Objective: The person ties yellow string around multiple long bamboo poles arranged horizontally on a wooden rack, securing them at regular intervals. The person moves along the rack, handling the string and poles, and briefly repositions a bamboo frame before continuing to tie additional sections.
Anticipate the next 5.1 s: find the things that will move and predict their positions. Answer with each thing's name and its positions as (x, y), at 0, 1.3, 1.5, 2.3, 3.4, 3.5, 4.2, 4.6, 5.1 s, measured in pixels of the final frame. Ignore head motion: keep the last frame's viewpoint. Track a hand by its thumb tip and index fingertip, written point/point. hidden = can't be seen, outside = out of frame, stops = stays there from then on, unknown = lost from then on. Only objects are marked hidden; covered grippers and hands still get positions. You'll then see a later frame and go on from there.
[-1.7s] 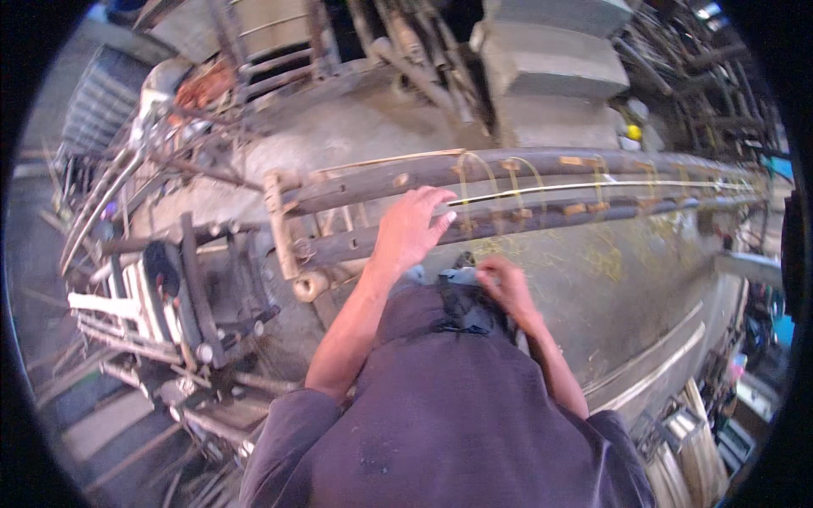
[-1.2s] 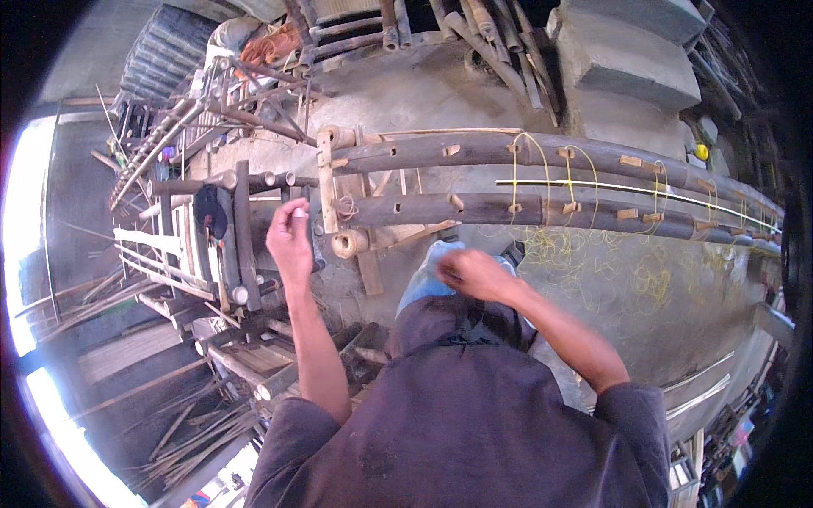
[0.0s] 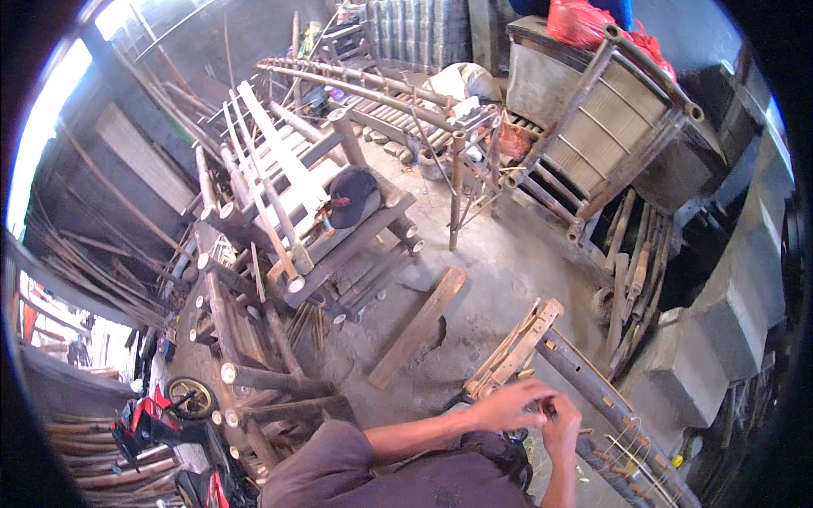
yellow string: (619, 439) (619, 439) (619, 439) (619, 439) (619, 439) (619, 439) (574, 464) (567, 459) (569, 456)
small coil of rattan strip: (544, 409) (575, 455) (591, 464) (619, 469) (600, 457) stops
left hand: (540, 408)/(549, 396) (566, 451)/(562, 440) (577, 457)/(574, 446) (552, 451)/(553, 447) (613, 469)/(618, 466) (596, 478)/(602, 472) (562, 457)/(555, 470) (551, 459)/(555, 463) (556, 458)/(564, 462)
right hand: (546, 407)/(547, 403) (584, 453)/(582, 451) (597, 458)/(594, 455) (619, 466)/(624, 461) (609, 475)/(610, 474) (598, 484)/(602, 483) (542, 482)/(536, 482) (568, 467)/(562, 464) (553, 469)/(550, 466)

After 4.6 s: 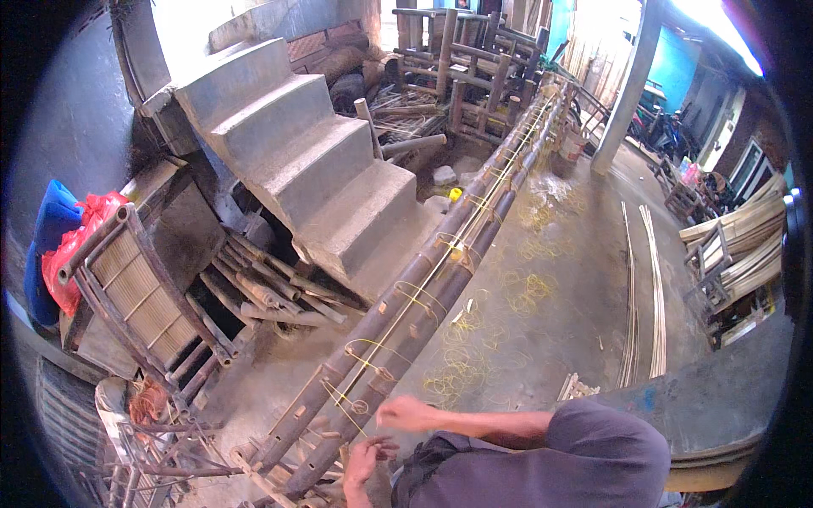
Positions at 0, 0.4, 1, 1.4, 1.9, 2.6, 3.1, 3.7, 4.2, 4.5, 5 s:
yellow string: (366, 438) (359, 440) (346, 445) (345, 433) (348, 438) (341, 440) (357, 439) (370, 417) (372, 420) (369, 418) (364, 428)
left hand: (375, 444)/(386, 432) (368, 447)/(378, 430) (362, 438)/(363, 420) (351, 436)/(351, 418) (352, 436)/(361, 429) (350, 446)/(351, 427) (372, 444)/(371, 426) (381, 418)/(380, 403) (384, 421)/(390, 409) (381, 420)/(385, 407) (377, 423)/(380, 413)
right hand: (381, 428)/(383, 429) (385, 442)/(387, 439) (374, 446)/(376, 444) (364, 433)/(369, 434) (363, 441)/(364, 435) (370, 452)/(369, 449) (369, 423)/(368, 423) (394, 408)/(395, 412) (389, 417)/(394, 419) (409, 421)/(414, 421) (397, 427)/(404, 428)

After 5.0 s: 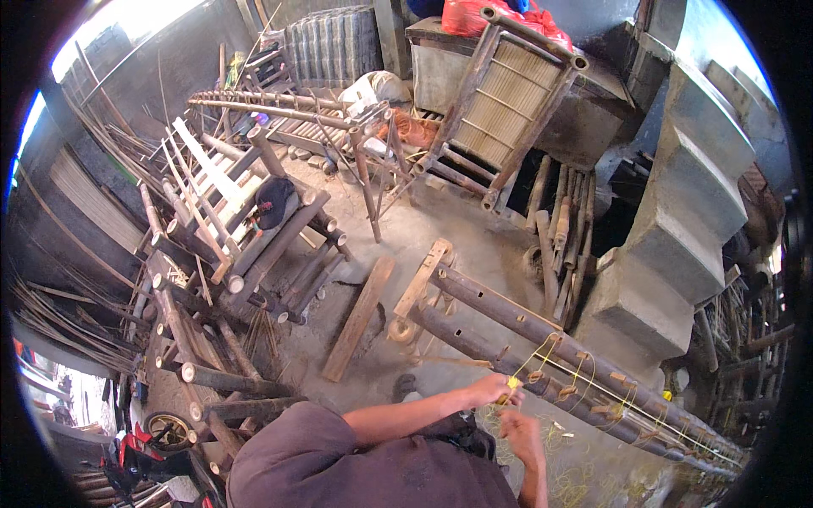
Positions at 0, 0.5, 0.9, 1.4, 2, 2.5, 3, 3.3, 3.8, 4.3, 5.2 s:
yellow string: (513, 384) (522, 395) (524, 384) (520, 378) (528, 372) (570, 359) (543, 374) (559, 333) (535, 324) (560, 310) (536, 353)
left hand: (514, 393)/(522, 393) (522, 403)/(526, 408) (528, 391)/(531, 389) (527, 395)/(522, 395) (522, 376)/(524, 372) (527, 367)/(526, 364) (532, 372)/(533, 370) (551, 371)/(551, 370) (540, 327)/(547, 305) (558, 364)/(569, 321) (466, 405)/(475, 406)
right hand: (511, 412)/(508, 418) (524, 406)/(521, 412) (516, 410)/(522, 400) (510, 401)/(507, 400) (535, 377)/(542, 370) (567, 366)/(567, 366) (539, 383)/(545, 378) (551, 348)/(554, 345) (546, 329)/(542, 331) (569, 317)/(567, 315) (452, 425)/(450, 420)

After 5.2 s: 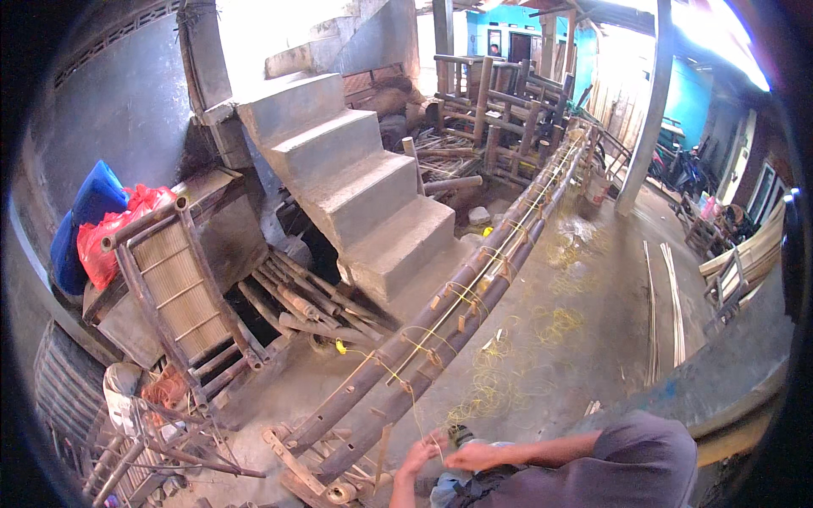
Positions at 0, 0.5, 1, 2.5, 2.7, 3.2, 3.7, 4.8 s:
left hand: (434, 447)/(438, 436) (433, 451)/(438, 441) (426, 454)/(429, 444) (416, 446)/(419, 437) (415, 447)/(418, 439) (422, 447)/(425, 441) (420, 440)/(426, 434) (428, 443)/(432, 435)
right hand: (452, 461)/(448, 461) (445, 444)/(441, 444) (435, 442)/(436, 442) (430, 458)/(426, 457) (430, 443)/(430, 444) (436, 438)/(435, 438) (436, 441)/(436, 442) (445, 442)/(445, 444)

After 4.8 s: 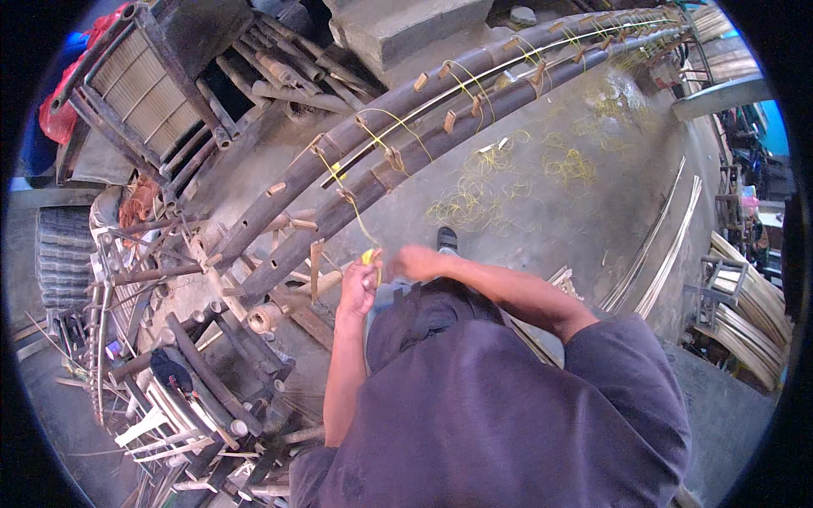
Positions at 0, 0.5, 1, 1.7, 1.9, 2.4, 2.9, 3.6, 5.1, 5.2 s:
yellow string: (370, 258) (376, 262) (369, 259) (381, 223) (365, 247) (321, 179) (354, 235) (363, 232) (384, 250) (388, 245)
left hand: (372, 264)/(380, 254) (380, 266)/(388, 258) (374, 256)/(378, 250) (379, 278)/(376, 273) (360, 257)/(362, 254) (318, 190)/(317, 187) (338, 251)/(336, 220) (381, 275)/(346, 245) (396, 246)/(409, 231) (393, 239)/(407, 224)
right hand: (391, 269)/(392, 270) (392, 274)/(397, 274) (391, 273)/(391, 266) (370, 280)/(360, 269) (383, 244)/(382, 236) (332, 193)/(337, 184) (362, 236)/(362, 234) (372, 227)/(371, 225) (399, 267)/(395, 264) (398, 272)/(397, 270)

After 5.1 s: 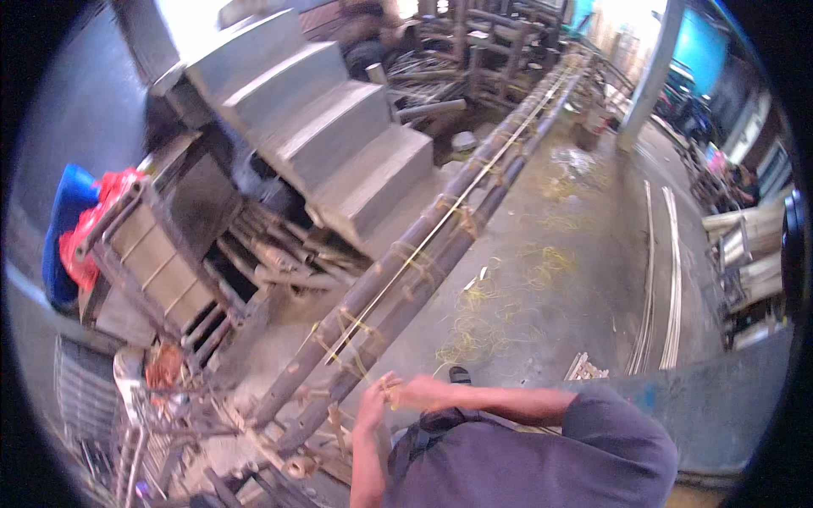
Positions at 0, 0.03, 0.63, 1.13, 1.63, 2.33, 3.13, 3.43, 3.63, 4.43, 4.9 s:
yellow string: (389, 396) (390, 392) (389, 377) (380, 383) (382, 380) (378, 384) (379, 372) stops
left hand: (397, 391)/(406, 377) (394, 387)/(403, 373) (384, 387)/(391, 372) (381, 390)/(388, 381) (373, 388)/(387, 379) (379, 389)/(385, 379) stops
right hand: (403, 407)/(401, 405) (403, 411)/(403, 410) (398, 411)/(401, 411) (396, 375)/(392, 377) (397, 391)/(397, 393) (389, 376)/(391, 376) (396, 388)/(393, 387) (396, 392)/(395, 388) (402, 417)/(402, 416) (389, 396)/(391, 396) (401, 390)/(401, 392)

